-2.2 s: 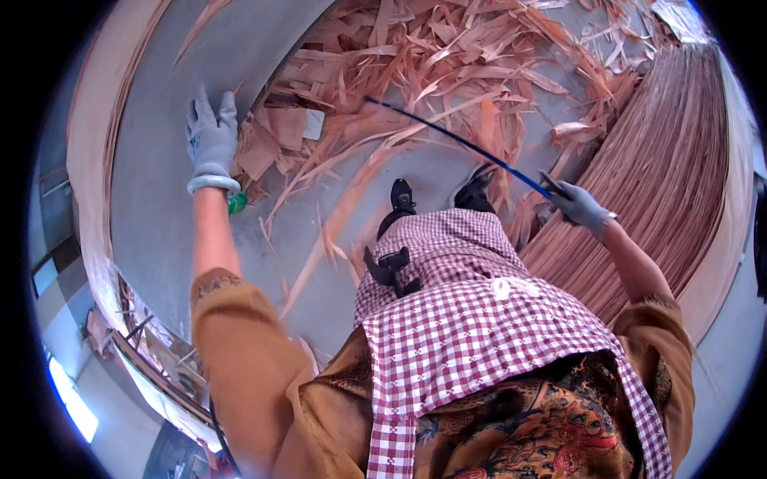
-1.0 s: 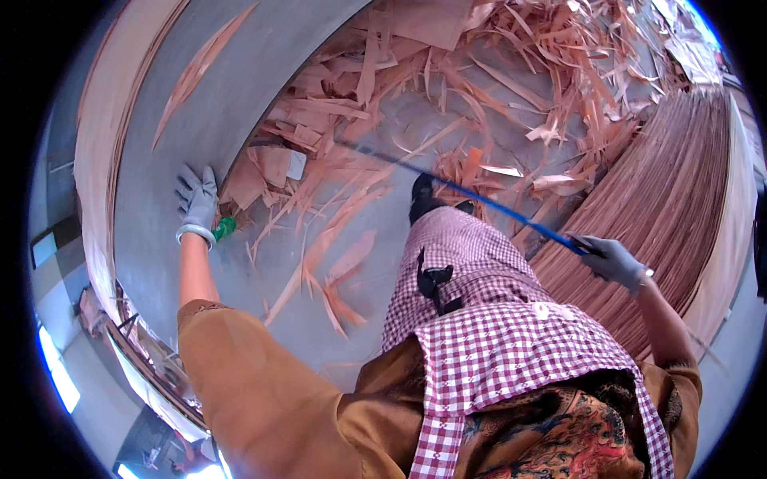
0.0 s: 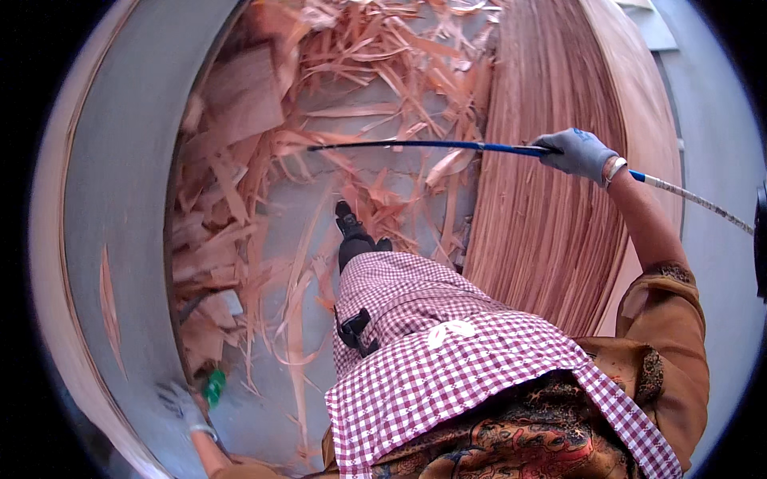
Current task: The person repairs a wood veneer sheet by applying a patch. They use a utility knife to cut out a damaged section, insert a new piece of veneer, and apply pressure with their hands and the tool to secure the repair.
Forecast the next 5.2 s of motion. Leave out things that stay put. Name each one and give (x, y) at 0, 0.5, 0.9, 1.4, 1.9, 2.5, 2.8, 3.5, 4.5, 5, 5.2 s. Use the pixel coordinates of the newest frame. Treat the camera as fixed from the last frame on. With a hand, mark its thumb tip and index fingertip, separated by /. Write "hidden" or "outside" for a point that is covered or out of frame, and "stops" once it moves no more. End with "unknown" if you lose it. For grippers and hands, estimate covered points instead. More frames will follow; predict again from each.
long blue and white rod: (563, 154) (593, 141) (608, 142) (609, 101) (578, 138) outside outside (580, 1) outside outside outside
black utility knife: (542, 150) (568, 127) hidden hidden hidden outside outside outside hidden hidden outside
left hand: (184, 395)/(165, 383) (184, 402)/(168, 399) (166, 349)/(156, 356) (178, 92)/(158, 96) (170, 65)/(147, 66) outside outside unknown
right hand: (545, 159)/(542, 153) (580, 141)/(582, 145) (602, 143)/(600, 145) (605, 100)/(605, 101) (575, 138)/(573, 140) outside outside outside outside outside outside

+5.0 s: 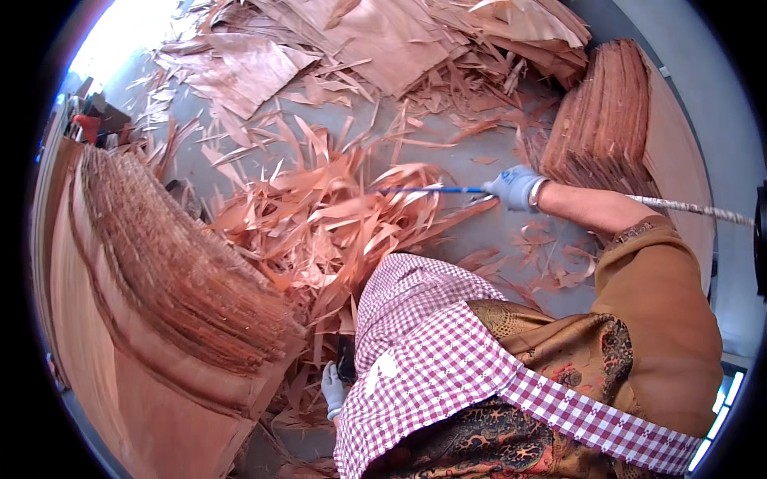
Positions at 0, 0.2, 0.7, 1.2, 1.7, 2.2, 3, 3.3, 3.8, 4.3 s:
long blue and white rod: (513, 192) (440, 242) (499, 210) (566, 162) (607, 91) (614, 68) (688, 182) stops
black utility knife: hidden (412, 260) (454, 205) (545, 147) (603, 75) (638, 65) (687, 152) (676, 151) (670, 151) (669, 154)
large cracked veneer sheet: (677, 162) (677, 162) (677, 162) (677, 162) (677, 162) (677, 162) (677, 162) (672, 107) (671, 90) (671, 90)
left hand: (332, 366)/(333, 362) (324, 360)/(325, 356) (334, 267)/(325, 257) (404, 141)/(394, 131) (481, 60)/(474, 59) (615, 54)/(620, 54) (641, 46)/(643, 54) (645, 48)/(648, 56) (635, 29)/(636, 34) (639, 31)/(639, 32)
right hand: (501, 196)/(493, 194) (432, 250)/(430, 247) (473, 212)/(462, 208) (557, 157)/(552, 152) (610, 81)/(609, 74) (631, 58)/(628, 56) (681, 143)/(681, 146) (669, 144)/(670, 148) (663, 145)/(665, 149) (662, 148)/(665, 152)

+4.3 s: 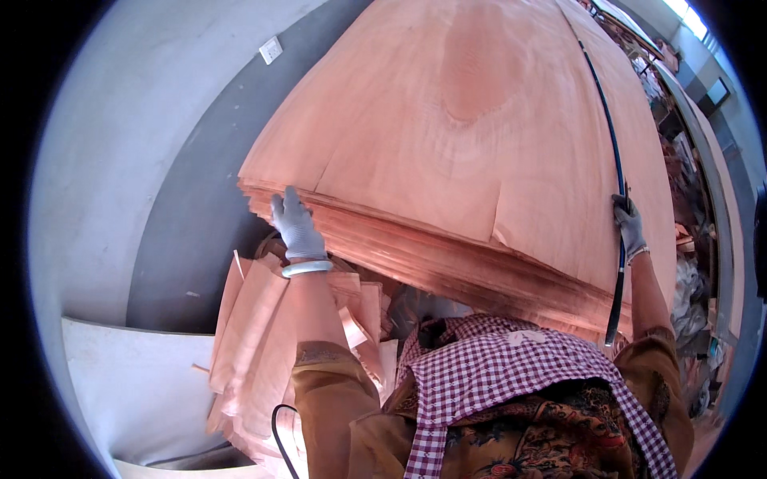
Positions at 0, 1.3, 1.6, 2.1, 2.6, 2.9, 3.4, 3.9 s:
long blue and white rod: (603, 102) (613, 106) (620, 135) (624, 158) (591, 93) (591, 93) (591, 93) hidden
black utility knife: (627, 198) (632, 210) (632, 205) (630, 206) (609, 340) (623, 387) (636, 401) (601, 442)
large cracked veneer sheet: (467, 114) (476, 103) (482, 126) (597, 132) stops
left hand: (286, 191)/(292, 193) (328, 126)/(313, 114) (353, 179)/(322, 158) (504, 248)/(495, 219) (613, 320)/(616, 317) (655, 339)/(655, 336) (678, 350)/(679, 346) (701, 366)/(700, 364)
right hand: (616, 208)/(614, 195) (621, 214)/(618, 201) (620, 211)/(618, 202) (619, 213)/(618, 200) (599, 356)/(598, 352) (616, 391)/(609, 388) (634, 400)/(631, 402) (597, 440)/(595, 441)

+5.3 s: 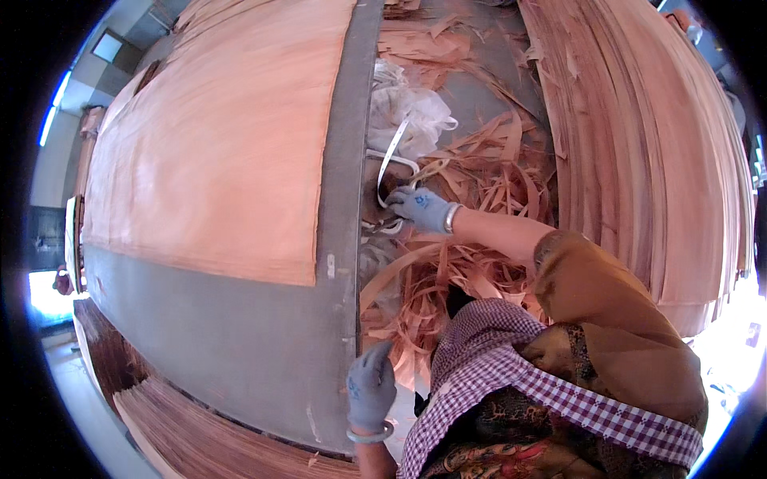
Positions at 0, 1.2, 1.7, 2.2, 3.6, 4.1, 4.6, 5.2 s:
black utility knife: hidden (440, 147) (469, 136) (423, 169) outside outside outside outside
white perforated tape strip: (394, 144) (454, 213) (406, 187) (388, 223) hidden hidden outside outside
left hand: (384, 362)/(389, 348) (444, 230)/(439, 226) (387, 206)/(386, 210) (391, 236)/(386, 243) outside outside outside outside
right hand: (405, 221)/(389, 212) (449, 157)/(444, 148) (461, 158)/(451, 158) (435, 173)/(423, 169) outside outside outside outside

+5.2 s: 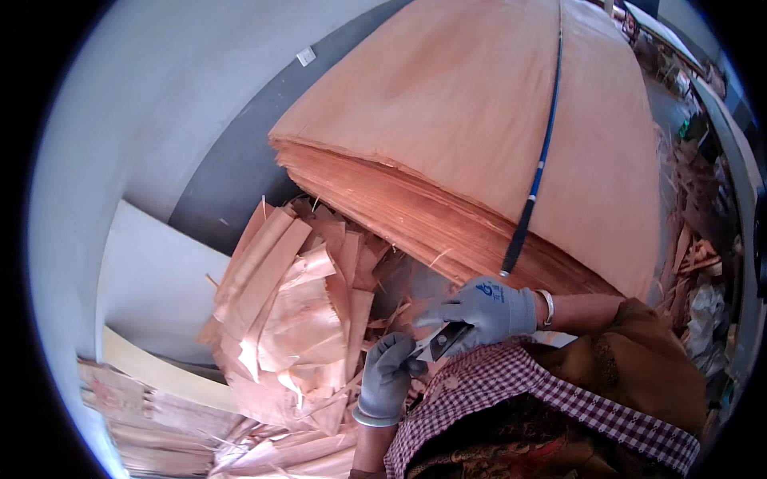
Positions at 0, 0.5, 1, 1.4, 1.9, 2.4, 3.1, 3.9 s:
black utility knife: (446, 340) (473, 173) (408, 122) (408, 141) (398, 143) (407, 168) (403, 175) (334, 148)
white perforated tape strip: (425, 350) (467, 210) (405, 159) (408, 180) (402, 182) (405, 196) (402, 209) (327, 187)
left hand: (409, 346)/(417, 354) (353, 208)/(358, 206) (382, 166)/(377, 148) (368, 147)/(368, 148) (384, 176)/(384, 155) (381, 177)/(382, 154) (391, 189)/(396, 169) (320, 162)/(336, 161)
right hand: (450, 350)/(433, 333) (453, 194)/(451, 201) (395, 135)/(394, 147) (397, 157)/(397, 167) (388, 158)/(395, 168) (405, 173)/(415, 167) (399, 181)/(406, 175) (326, 163)/(334, 149)

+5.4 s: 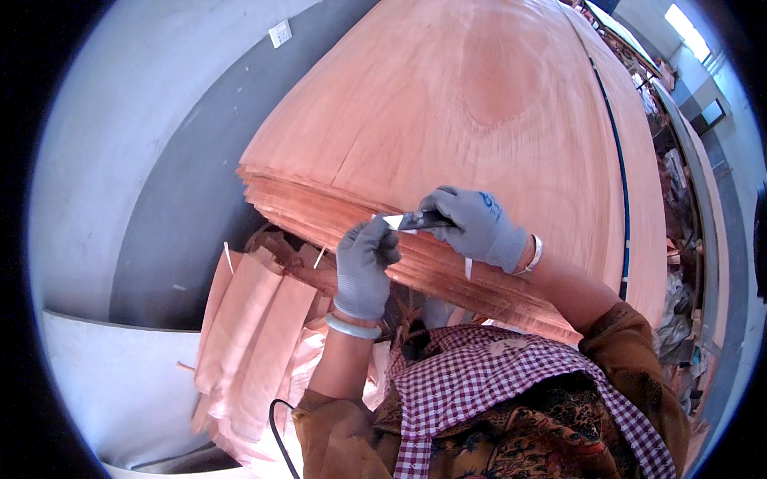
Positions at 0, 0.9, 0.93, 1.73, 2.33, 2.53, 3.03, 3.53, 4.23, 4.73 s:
black utility knife: (417, 220) (417, 140) (415, 138) (359, 143) (370, 153) (390, 195) (392, 164) (367, 156) (364, 157) (362, 161)
white perforated tape strip: (467, 261) (438, 217) (436, 217) (348, 210) (404, 230) (445, 247) (431, 233) (434, 190) hidden hidden
small white tape patch: hidden (386, 164) (384, 162) (340, 168) (352, 174) stops
left hand: (376, 221)/(388, 229) (329, 185)/(320, 177) (330, 183)/(323, 178) (326, 177)/(321, 172) (342, 188)/(338, 175) (347, 196)/(334, 188) (362, 197)/(346, 196) (366, 194)/(342, 191) (367, 197)/(343, 185) (359, 190)/(346, 186)
right hand: (426, 235)/(420, 214) (405, 168)/(413, 178) (404, 166)/(412, 176) (348, 164)/(359, 175) (368, 180)/(385, 190) (393, 213)/(399, 195) (395, 187)/(398, 185) (393, 154)/(391, 151) (380, 139)/(377, 136) (389, 143)/(384, 142)

